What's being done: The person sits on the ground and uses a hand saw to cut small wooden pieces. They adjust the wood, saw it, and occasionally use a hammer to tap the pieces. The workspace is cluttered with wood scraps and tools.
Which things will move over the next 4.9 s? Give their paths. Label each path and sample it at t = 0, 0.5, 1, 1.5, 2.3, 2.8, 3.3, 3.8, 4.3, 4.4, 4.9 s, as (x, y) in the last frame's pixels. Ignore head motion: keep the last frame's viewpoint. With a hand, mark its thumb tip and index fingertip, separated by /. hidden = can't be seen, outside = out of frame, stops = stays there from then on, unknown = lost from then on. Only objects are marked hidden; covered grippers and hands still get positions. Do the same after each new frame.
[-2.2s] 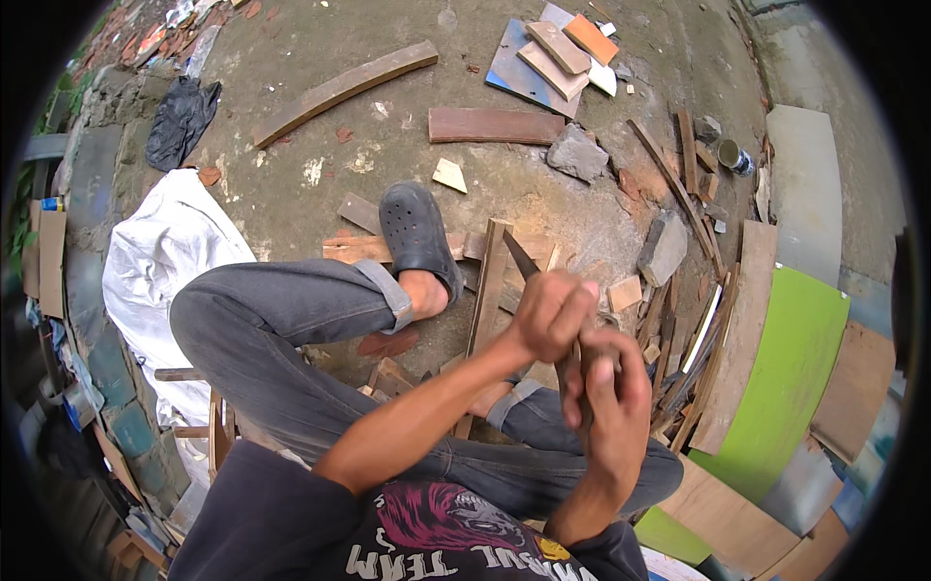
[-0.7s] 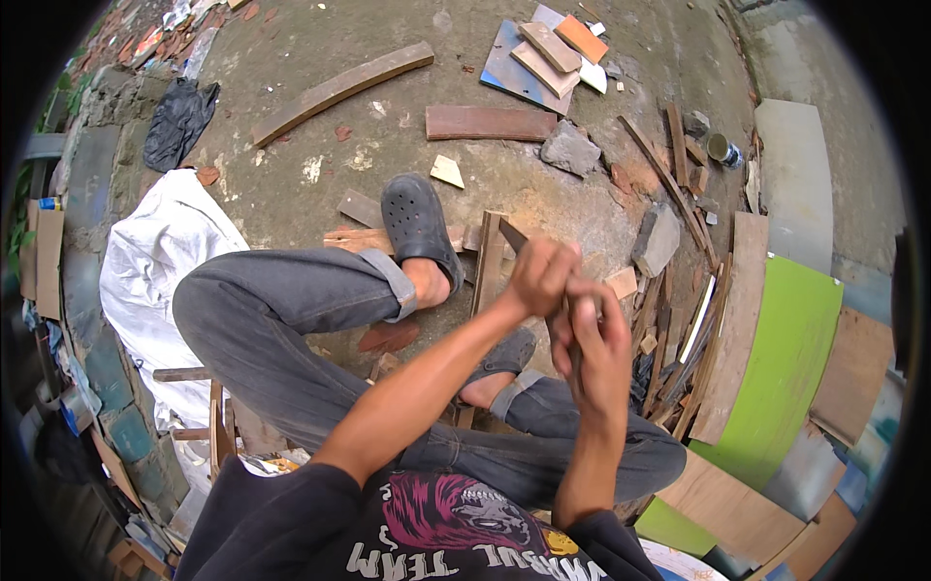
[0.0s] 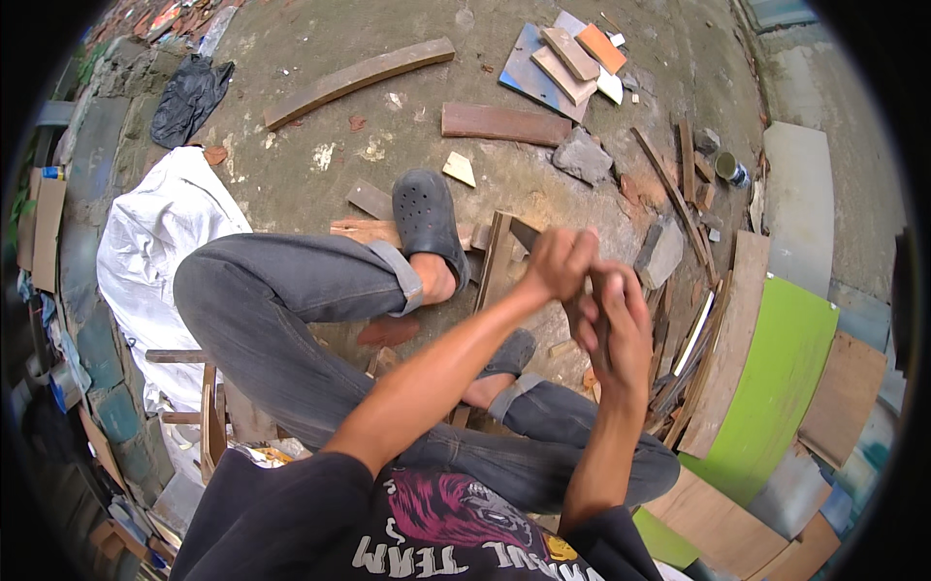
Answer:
hand saw with wooden handle: (556, 261) (534, 240) (553, 284) (533, 252) (551, 272) (533, 247) (536, 248) (547, 288) (530, 235) (542, 280) (525, 238)
left hand: (594, 234)/(578, 263) (564, 200)/(554, 233) (591, 249)/(581, 277) (570, 221)/(556, 255) (589, 253)/(576, 285) (569, 221)/(559, 262) (563, 227)/(557, 259) (585, 286)/(574, 314) (559, 213)/(549, 247) (573, 251)/(562, 278) (557, 208)/(548, 241)
right hand: (615, 274)/(593, 266) (584, 232)/(564, 232) (617, 316)/(592, 302) (579, 257)/(561, 250) (603, 307)/(580, 296) (582, 256)/(560, 254) (575, 265)/(559, 259) (600, 352)/(577, 332) (576, 244)/(555, 238) (589, 307)/(570, 295) (580, 249)/(556, 249)

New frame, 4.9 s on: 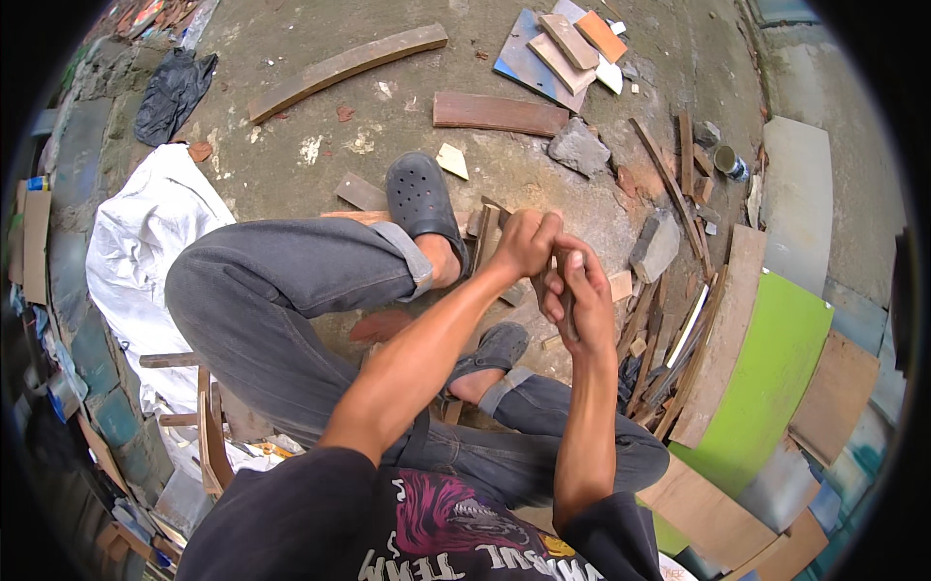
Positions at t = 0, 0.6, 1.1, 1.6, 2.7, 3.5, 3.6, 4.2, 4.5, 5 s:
hand saw with wooden handle: (525, 244) (527, 254) (547, 324) (639, 384) (616, 377) (641, 414) (644, 419) (639, 446) (634, 437) (605, 416)
long narrow wooden strip: (474, 298) (474, 298) (474, 298) (474, 298) (499, 320) stops
short orange-brown plank: (429, 224) (429, 224) (429, 224) (429, 224) (429, 224) (468, 217) (470, 221) (461, 254) (447, 253) (445, 262)
left hand: (559, 213)/(548, 244) (560, 230)/(551, 261) (598, 317)/(582, 344) (546, 248)/(536, 233) (513, 259)/(488, 218) (470, 239)/(471, 207) (469, 242)/(471, 209) (456, 276)/(472, 246) (454, 276)/(470, 249) (518, 264)/(493, 215)
right hand: (583, 263)/(558, 258) (571, 278)/(552, 264) (619, 389)/(587, 353) (654, 467)/(646, 427) (590, 442)/(598, 426) (598, 480)/(610, 461) (599, 482)/(610, 464) (605, 494)/(615, 477) (596, 490)/(608, 474) (572, 477)/(586, 455)

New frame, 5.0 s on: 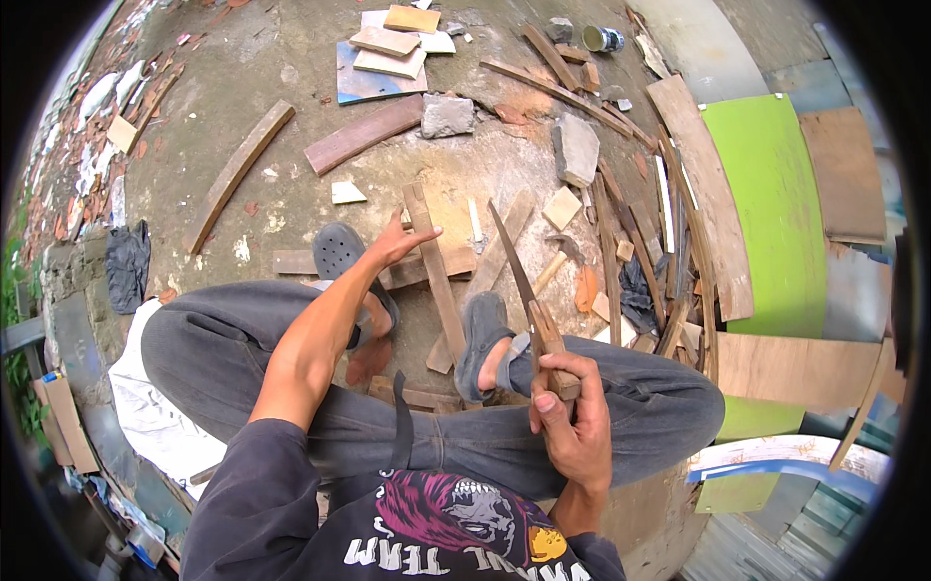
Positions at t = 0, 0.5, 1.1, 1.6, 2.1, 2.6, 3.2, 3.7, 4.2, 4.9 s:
hand saw with wooden handle: (534, 308) (497, 279) (464, 217) (459, 208) (432, 227) (426, 191) (420, 202) (410, 184) (431, 201) (427, 204)
left hand: (438, 239)/(403, 215) (446, 239)/(414, 206) (443, 243)/(405, 209) (412, 179)/(418, 182) (471, 214)/(469, 234) (451, 161)/(458, 202) (426, 157)/(439, 198) (424, 162)/(435, 197) (443, 164)/(458, 197) (446, 159)/(464, 203)
right hand: (536, 394)/(546, 363) (508, 371)/(511, 339) (478, 302)/(479, 275) (467, 270)/(468, 255) (474, 267)/(480, 224) (451, 185)/(450, 181) (431, 199)/(436, 197) (423, 193)/(426, 190) (453, 188)/(449, 193) (448, 182)/(441, 194)

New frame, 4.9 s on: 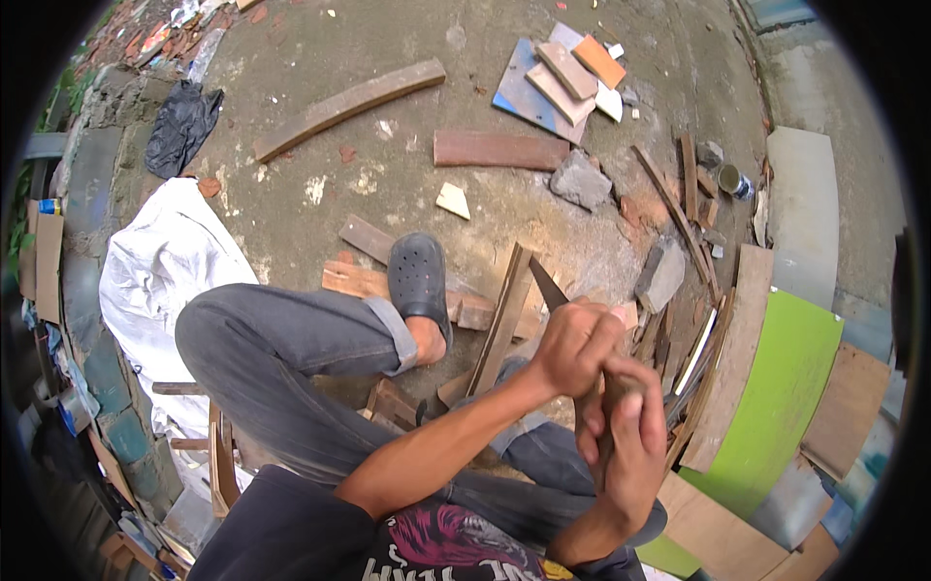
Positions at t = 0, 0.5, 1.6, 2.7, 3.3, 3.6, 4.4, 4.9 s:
hand saw with wooden handle: (573, 337) (563, 331) (562, 329) (568, 315) (548, 276) (562, 324) (565, 309) (547, 255)
left hand: (609, 300)/(590, 334) (597, 311)/(582, 332) (599, 314)/(585, 323) (602, 270)/(593, 316) (588, 247)/(582, 285) (606, 293)/(595, 319) (600, 269)/(594, 308) (578, 226)/(571, 269)
right hand: (622, 367)/(597, 347) (604, 377)/(582, 357) (601, 382)/(581, 363) (622, 338)/(591, 326) (602, 297)/(578, 285) (610, 366)/(587, 344) (613, 328)/(587, 315) (593, 273)/(570, 268)

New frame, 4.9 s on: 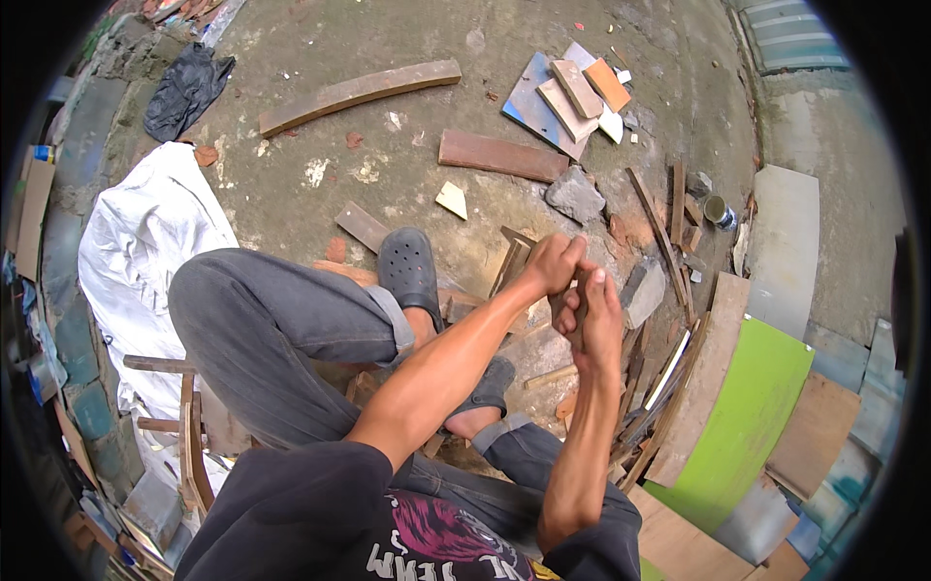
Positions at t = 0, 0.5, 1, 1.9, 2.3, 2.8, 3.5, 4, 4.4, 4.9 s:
hand saw with wooden handle: (553, 264) (570, 308) (568, 338) (574, 312) (566, 277) (568, 276) (570, 284) (570, 291) (580, 301) (543, 258)
left hand: (583, 242)/(570, 281) (606, 294)/(588, 325) (613, 319)/(599, 349) (610, 285)/(591, 320) (603, 251)/(583, 285) (612, 244)/(597, 283) (620, 243)/(608, 290) (611, 250)/(592, 287) (617, 261)/(603, 305) (588, 233)/(572, 272)
right hand: (596, 283)/(574, 278) (621, 348)/(595, 334) (630, 391)/(600, 370) (625, 331)/(599, 319) (625, 291)/(599, 286) (643, 281)/(610, 277) (662, 288)/(618, 284) (646, 291)/(607, 286) (658, 313)/(618, 302) (603, 272)/(572, 268)

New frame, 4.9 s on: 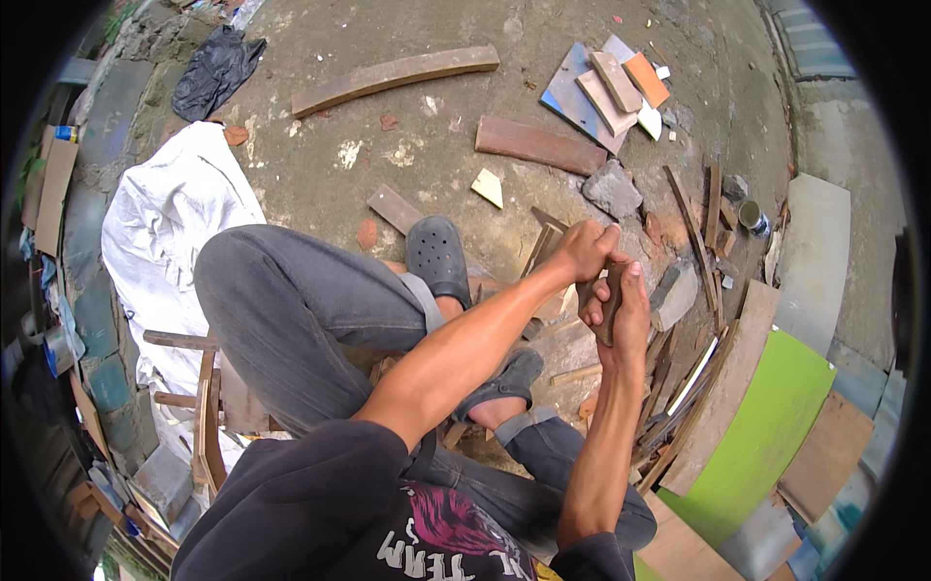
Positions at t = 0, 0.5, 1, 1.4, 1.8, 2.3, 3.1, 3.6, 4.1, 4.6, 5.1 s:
hand saw with wooden handle: (582, 250) (600, 287) (600, 320) (601, 305) (593, 292) (599, 266) (577, 256) (669, 439) (648, 424) (622, 397) (627, 372)
left hand: (628, 226)/(609, 267) (637, 267)/(612, 291) (637, 282)/(612, 320) (631, 264)/(613, 305) (632, 258)/(608, 289) (639, 236)/(615, 279) (617, 233)/(590, 267) (538, 217)/(534, 185) (529, 185)/(537, 148) (549, 217)/(535, 208) (522, 194)/(512, 186)
right hand: (642, 268)/(611, 262) (649, 305)/(611, 298) (651, 345)/(611, 332) (648, 318)/(612, 308) (645, 306)/(609, 298) (655, 278)/(619, 272) (629, 272)/(597, 266) (688, 528)/(676, 493) (664, 487)/(653, 455) (616, 463)/(642, 435) (609, 447)/(642, 415)

